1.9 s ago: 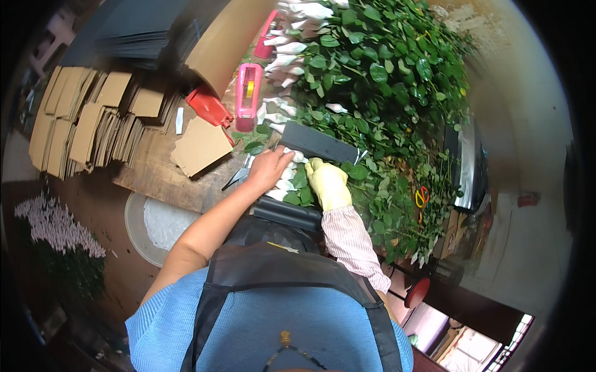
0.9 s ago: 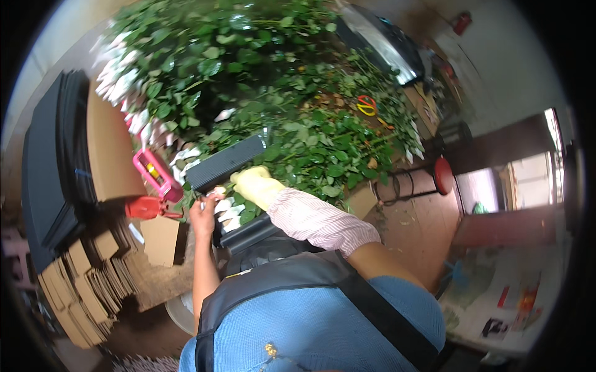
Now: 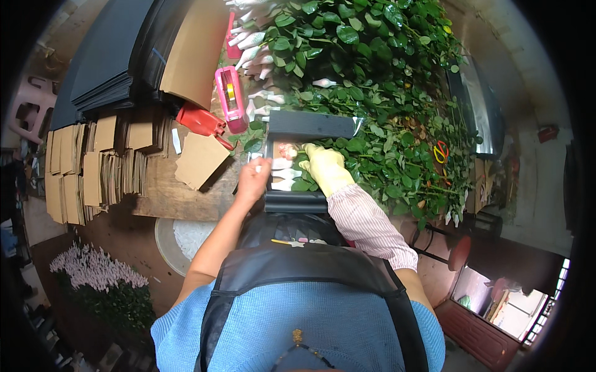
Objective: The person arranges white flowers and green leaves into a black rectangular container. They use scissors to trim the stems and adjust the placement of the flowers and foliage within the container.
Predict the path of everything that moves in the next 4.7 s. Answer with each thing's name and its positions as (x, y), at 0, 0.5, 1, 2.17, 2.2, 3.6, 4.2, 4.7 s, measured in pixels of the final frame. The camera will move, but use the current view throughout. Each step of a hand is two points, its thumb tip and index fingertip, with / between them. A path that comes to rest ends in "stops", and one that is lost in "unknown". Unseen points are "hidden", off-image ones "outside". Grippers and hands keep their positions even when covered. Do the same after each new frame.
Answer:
white mesh bud sleeve: (286, 174) (285, 173) (252, 172) hidden hidden hidden hidden hidden
left hand: (265, 157)/(264, 168) (282, 172)/(271, 170) (259, 179)/(253, 182) (271, 181)/(268, 149) (272, 182)/(269, 147) (291, 184)/(283, 155) (291, 171)/(285, 160) (291, 169)/(275, 149)
right hand: (304, 165)/(307, 148) (308, 179)/(310, 172) (308, 181)/(307, 174) (314, 185)/(309, 183) (315, 185)/(309, 183) (297, 180)/(301, 175) (301, 170)/(303, 164) (297, 160)/(299, 158)

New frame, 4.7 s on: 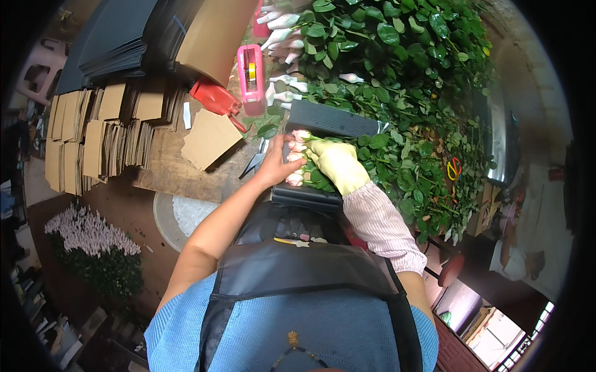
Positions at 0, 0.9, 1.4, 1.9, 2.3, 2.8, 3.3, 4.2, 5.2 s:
black corrugated wrapper: (321, 156) (321, 156) (321, 156) (321, 171) (329, 166) (321, 157) (322, 155) (322, 156) (323, 151)
row of pale pink roses: (324, 161) (325, 160) (323, 164) (322, 162) (335, 143) hidden hidden hidden hidden
brown cardboard divider: (211, 139) (211, 139) (211, 139) (211, 139) (211, 139) (211, 139) (211, 139) (314, 158) (302, 161)
left hand: (303, 161)/(289, 138) (300, 152)/(291, 139) (295, 147)/(291, 130) (293, 149)/(294, 132) (297, 142)/(297, 133) (294, 155)/(299, 145) (313, 172)/(322, 145) (300, 171)/(311, 151) (297, 179)/(303, 161)
right hand: (310, 153)/(313, 151) (310, 169)/(311, 134) (309, 148)/(309, 139) (342, 234)/(338, 227) (339, 217)/(332, 207) (320, 164)/(323, 149) (308, 159)/(308, 153) (320, 165)/(320, 168) (365, 101)/(364, 95)

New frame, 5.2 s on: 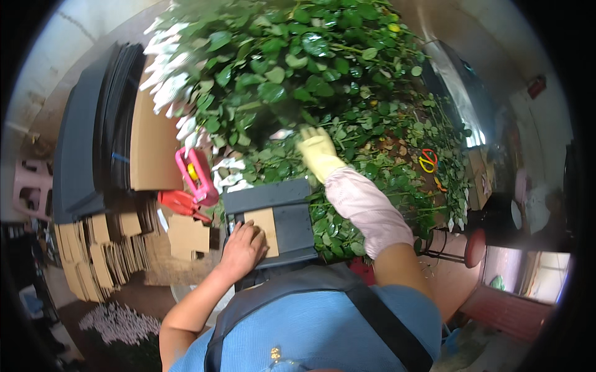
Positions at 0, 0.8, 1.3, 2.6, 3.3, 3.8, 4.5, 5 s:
long-stemmed pale rose: hidden (322, 242) (308, 255) stops
large bunch of sleeved roses: (265, 60) (265, 60) (265, 60) (265, 60) (277, 23) (251, 4) (269, 112) (269, 112)
white mesh bud sleeve: hidden (257, 245) hidden (263, 257) stops
left hand: (264, 249)/(262, 233) (266, 254)/(250, 220) (263, 257)/(262, 245) (266, 256)/(248, 212) (264, 247)/(267, 239) stops
right hand: (302, 147)/(301, 141) (355, 230)/(347, 226) (334, 134)/(328, 115) (392, 221)/(387, 216) (292, 31)/(294, 27) (305, 13)/(295, 11) (321, 132)/(313, 109) (324, 172)/(316, 162)

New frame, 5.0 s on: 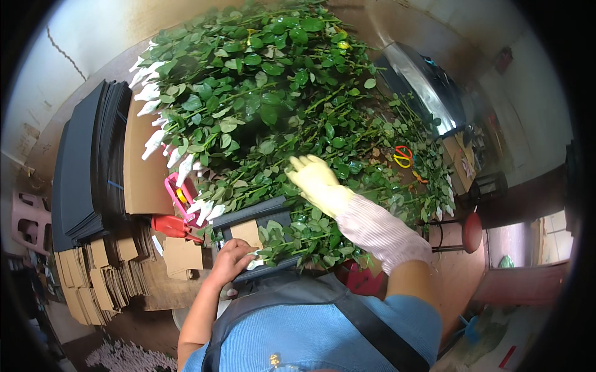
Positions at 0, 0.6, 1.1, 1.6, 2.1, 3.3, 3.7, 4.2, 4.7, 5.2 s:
long-stemmed pale rose: hidden hidden (263, 180) (238, 181) (298, 238) (280, 236) stops
long-stemmed pale rose: hidden hidden hidden (240, 170) (299, 227) (290, 223) (282, 224) stops
long-stemmed pale rose: hidden hidden hidden hidden (264, 179) (264, 179) (264, 179) (270, 165) (282, 198) (280, 210)
white mesh bud sleeve: hidden hidden hidden hidden hidden hidden hidden (202, 201) (234, 214) (250, 217)
white mesh bud sleeve: hidden hidden hidden hidden (249, 241) (232, 244) (240, 238) stops
left hand: (252, 258)/(255, 250) (254, 258)/(256, 249) (256, 257)/(258, 250) (254, 256)/(255, 249) (254, 256)/(249, 236) (252, 247)/(238, 225) (251, 249)/(246, 231) (250, 248)/(245, 231) (255, 245)/(240, 223) (258, 240)/(244, 223)
right hand: (303, 181)/(295, 173) (309, 128)/(305, 120) (303, 181)/(301, 175) (302, 162)/(289, 155) (335, 230)/(326, 223) (346, 203)/(328, 199) (334, 199)/(328, 184) (320, 154)/(314, 148) (358, 184)/(345, 172) (318, 210)/(302, 190)

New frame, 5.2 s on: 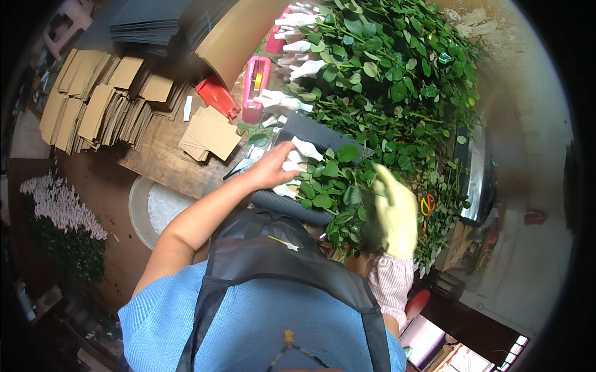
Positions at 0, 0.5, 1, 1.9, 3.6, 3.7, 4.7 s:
long-stemmed pale rose: (333, 170) (333, 170) (333, 170) (322, 170) stops
long-stemmed pale rose: (348, 166) (337, 170) (331, 165) (329, 160) stops
white mesh bud sleeve: (306, 149) (301, 149) (267, 137) hidden hidden hidden hidden
white mesh bud sleeve: (296, 157) (296, 157) (296, 157) (253, 142) hidden hidden hidden
white mesh bud sleeve: hidden (285, 178) (285, 178) (285, 178) (243, 197) (245, 197) hidden
left hand: (296, 173)/(296, 150) (295, 143)/(284, 153) (248, 131)/(249, 145) (240, 127)/(245, 129) (270, 187)/(259, 182) (272, 188)/(261, 183) (231, 192)/(227, 185)
right hand: (379, 191)/(381, 166) (316, 165)/(319, 164) (317, 166)/(315, 158) (316, 171)/(319, 159) (303, 193)/(299, 188) (304, 195)/(301, 190) (304, 192)/(302, 193)

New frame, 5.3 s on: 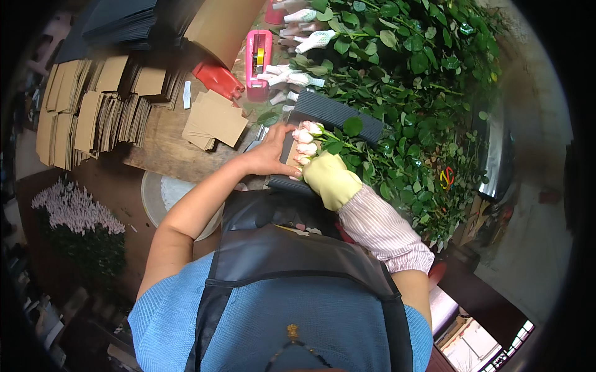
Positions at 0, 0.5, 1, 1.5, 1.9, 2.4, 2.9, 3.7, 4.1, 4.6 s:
brown cardboard divider: (219, 118) (219, 118) (219, 118) (219, 118) (219, 118) (219, 118) (219, 118) (219, 118) (219, 120) (310, 163)
left hand: (295, 176)/(292, 127) (296, 178)/(290, 139) (297, 172)/(291, 135) (298, 162)/(297, 140) (302, 157)/(298, 141) (304, 154)/(294, 128) (304, 144)/(298, 130) (296, 139)/(288, 123) (227, 134)/(229, 117) (293, 135)/(291, 137)
right hand: (309, 176)/(304, 172) (307, 165)/(313, 162) (307, 168)/(313, 166) (312, 158)/(314, 153) (321, 149)/(326, 135) (316, 147)/(322, 146) (333, 145)/(329, 134) (328, 143)/(327, 122) (345, 174)/(348, 151) (324, 163)/(322, 167)

